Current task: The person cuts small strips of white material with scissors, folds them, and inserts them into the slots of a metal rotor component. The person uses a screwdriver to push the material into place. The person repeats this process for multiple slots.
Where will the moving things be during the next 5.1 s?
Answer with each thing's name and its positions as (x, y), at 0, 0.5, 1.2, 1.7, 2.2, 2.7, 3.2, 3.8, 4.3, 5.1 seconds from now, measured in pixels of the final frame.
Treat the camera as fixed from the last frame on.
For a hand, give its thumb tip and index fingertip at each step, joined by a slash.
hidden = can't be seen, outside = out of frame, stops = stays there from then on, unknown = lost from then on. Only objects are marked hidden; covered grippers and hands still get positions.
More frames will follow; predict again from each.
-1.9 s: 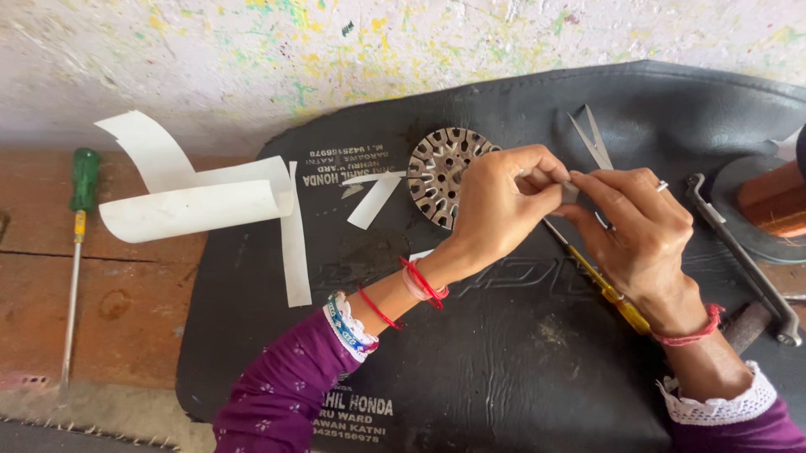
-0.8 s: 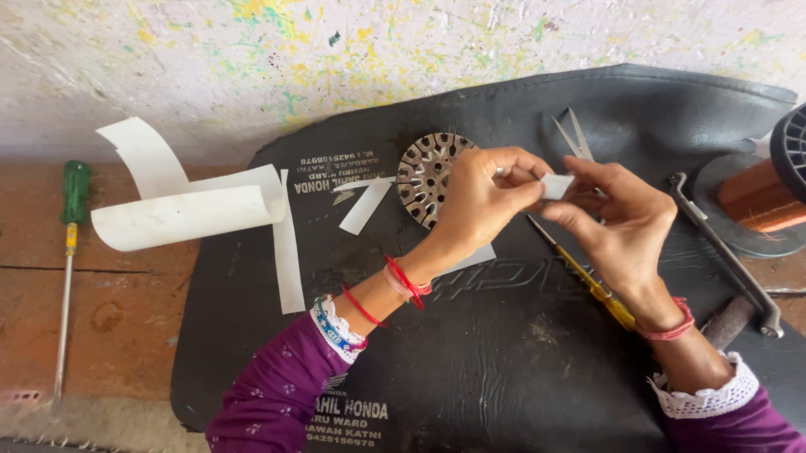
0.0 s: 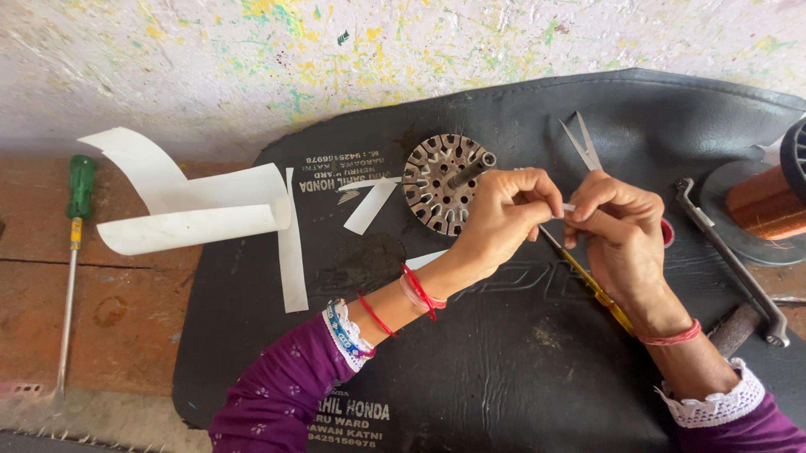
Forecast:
small folded white paper piece: (568, 208) (560, 186) (570, 175) (570, 176) (568, 183) (559, 179) (562, 184) (564, 183) (570, 192) (567, 190)
left hand: (554, 206)/(558, 215) (552, 188)/(557, 161) (556, 185)/(559, 175) (558, 188)/(556, 175) (559, 192)/(558, 186) (552, 186)/(555, 179) (556, 194)/(557, 186) (556, 192)/(560, 183) (558, 199)/(561, 189) (559, 199)/(563, 189)
right hand: (573, 209)/(579, 222) (560, 209)/(571, 188) (576, 193)/(582, 178) (582, 188)/(589, 179) (582, 192)/(579, 186) (573, 191)/(581, 179) (566, 202)/(571, 169) (569, 196)/(572, 172) (572, 194)/(568, 179) (572, 197)/(568, 183)

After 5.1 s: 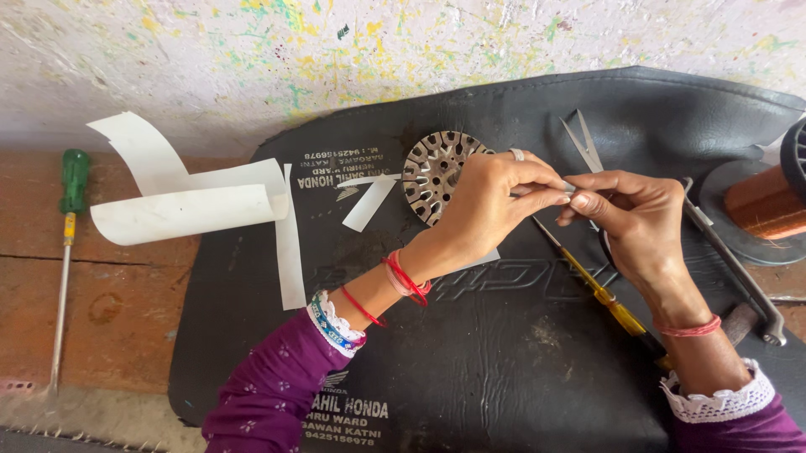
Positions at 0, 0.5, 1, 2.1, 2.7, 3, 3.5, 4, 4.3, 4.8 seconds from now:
small folded white paper piece: (569, 189) (569, 185) (564, 188) (569, 176) (561, 181) (553, 187) (524, 181) stops
slotted metal rotor with shaft: (450, 180) (450, 180) (450, 180) (450, 180) (461, 177) (470, 182) (499, 197) (504, 196) (510, 197) (511, 198)
left hand: (562, 197)/(566, 187) (546, 181)/(552, 169) (547, 179)/(556, 178) (528, 150)/(535, 141) (455, 113)/(439, 144) (460, 131)/(476, 116) (517, 158)/(536, 130) (523, 160)/(540, 137) (530, 161)/(547, 139) (529, 165)/(545, 145)
right hand: (574, 196)/(570, 182) (580, 194)/(577, 177) (568, 197)/(580, 178) (578, 184)/(582, 168) (570, 190)/(572, 178) (563, 196)/(564, 184) (537, 189)/(536, 180) (543, 178)/(541, 177) stops

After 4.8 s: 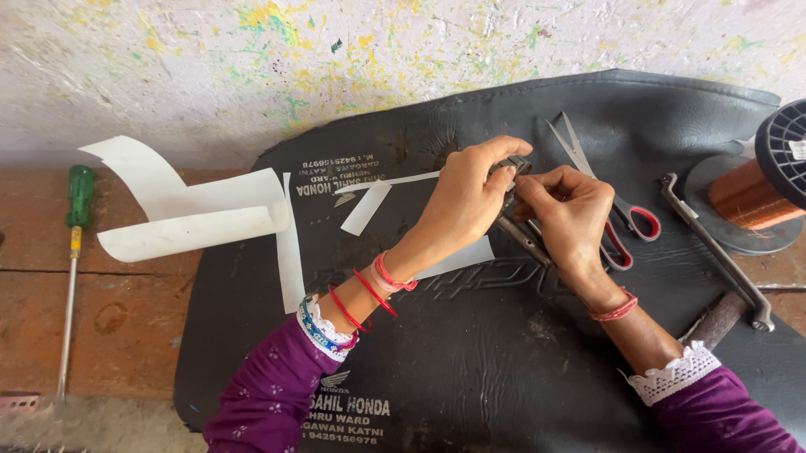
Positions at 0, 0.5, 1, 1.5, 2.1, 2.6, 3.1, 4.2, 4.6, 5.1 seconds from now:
slotted metal rotor with shaft: (491, 200) (485, 202) (482, 201) (480, 201) (465, 187) (463, 184) (463, 184) (458, 180) (456, 179) (447, 184)
left hand: (507, 169)/(522, 149) (502, 166)/(518, 146) (499, 163)/(514, 149) (497, 160)/(511, 148) (472, 141)/(487, 137) (479, 170)/(485, 144) (482, 170)/(488, 145) (449, 131)/(451, 135) (439, 120)/(446, 121) (418, 139)/(444, 119)
right hand: (523, 177)/(524, 185) (524, 184)/(521, 182) (520, 192)/(522, 184) (510, 184)/(519, 174) (521, 184)/(516, 153) (520, 192)/(512, 157) (522, 191)/(516, 157) (522, 199)/(518, 152) (529, 200)/(516, 163) (513, 205)/(514, 192)

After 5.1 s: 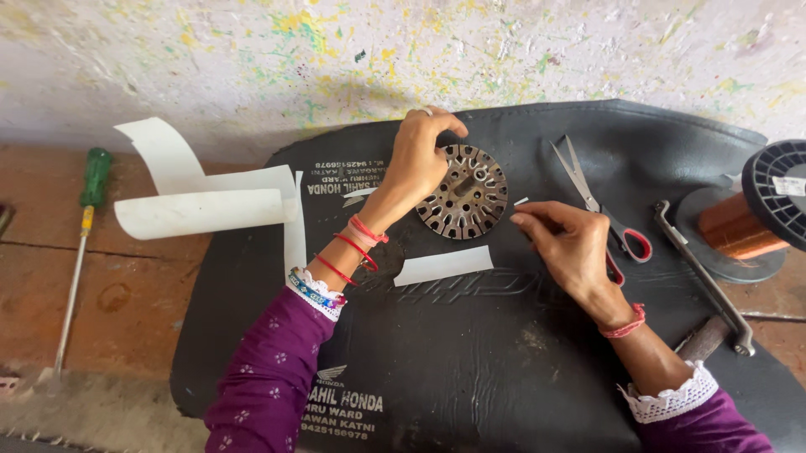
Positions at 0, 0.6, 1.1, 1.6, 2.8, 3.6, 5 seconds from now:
slotted metal rotor with shaft: (461, 191) (454, 192) (454, 192) (454, 192) (448, 190) (451, 185) (448, 180)
short white paper strip: (382, 210) (382, 210) (382, 210) (375, 195) (406, 199) (409, 202) (410, 209)
left hand: (433, 150)/(460, 133) (403, 190)/(415, 168) (376, 171)/(377, 168) (362, 177)/(362, 173) (406, 198)/(405, 197) (407, 203)/(409, 203) (417, 216)/(411, 210)
right hand: (519, 218)/(521, 206) (540, 188)/(536, 181) (536, 202)/(534, 193) (515, 223)/(518, 213) (464, 189)/(472, 163) (469, 160)/(491, 150) (473, 151)/(479, 138)

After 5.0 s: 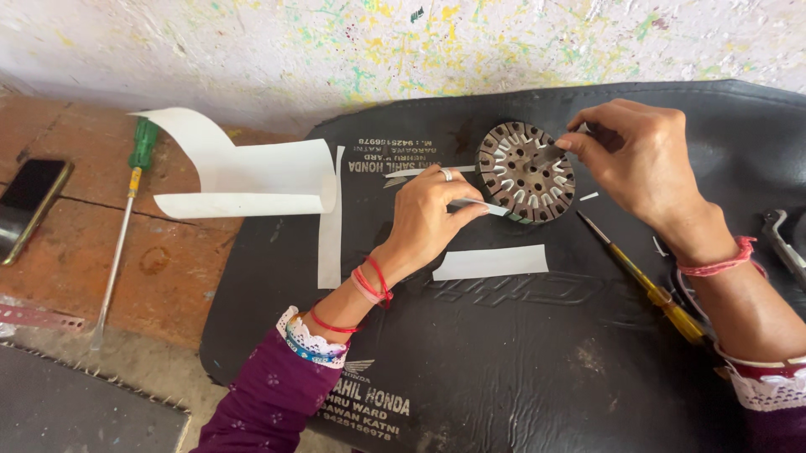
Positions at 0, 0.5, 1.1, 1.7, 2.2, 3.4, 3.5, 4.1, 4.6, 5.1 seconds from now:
short white paper strip: (479, 204) (478, 203) (482, 205) (483, 205) (486, 207) (500, 225) (499, 223) (498, 217) (494, 216) (474, 206)
scissors with red and black handles: (800, 240) (800, 240) (800, 240) (800, 240) (800, 240) (680, 230) (677, 233) (707, 199) (668, 231) (665, 233)
left hand: (484, 210)/(478, 203) (486, 210)/(477, 201) (488, 208)/(480, 203) (487, 207)/(484, 203) (488, 209)/(485, 206) (506, 228)/(504, 224) (505, 225)/(503, 222) (501, 221)/(501, 219) (499, 220)/(499, 216) (475, 208)/(472, 202)
right hand: (563, 139)/(573, 123) (555, 146)/(569, 130) (610, 260)/(645, 257) (649, 279)/(676, 268) (693, 261)/(700, 250) (681, 276)/(727, 253) (682, 280)/(727, 266) (712, 262)/(752, 227) (690, 276)/(741, 248) (675, 285)/(719, 253)

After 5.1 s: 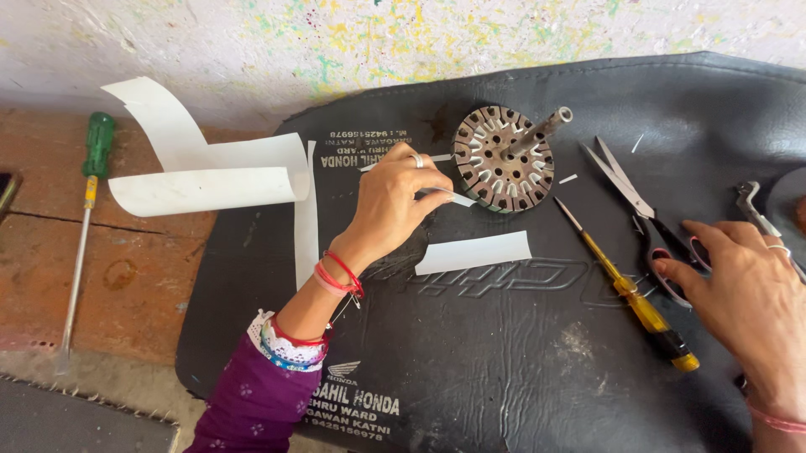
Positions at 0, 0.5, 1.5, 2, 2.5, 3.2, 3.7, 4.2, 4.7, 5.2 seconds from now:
short white paper strip: (450, 195) (461, 194) (463, 194) (464, 196) (464, 196) (529, 155) (583, 168) (587, 180) (587, 185) (587, 188)
scissors with red and black handles: (644, 209) (644, 209) (668, 211) (649, 217) (648, 219) (588, 229) (583, 237) (590, 237) stops
left hand: (451, 197)/(447, 192) (466, 197)/(461, 190) (467, 198)/(461, 190) (468, 201)/(461, 193) (463, 197)/(461, 193) (525, 156)/(528, 166) (583, 169)/(580, 184) (580, 182)/(578, 197) (585, 185)/(582, 200) (587, 185)/(582, 205)
right hand: (655, 262)/(695, 228) (655, 264)/(693, 227) (645, 261)/(690, 225) (671, 262)/(690, 260) (665, 285)/(696, 269) (595, 303)/(562, 272) (584, 309)/(555, 289) (587, 305)/(561, 285) (586, 304)/(561, 289) (584, 311)/(566, 305)

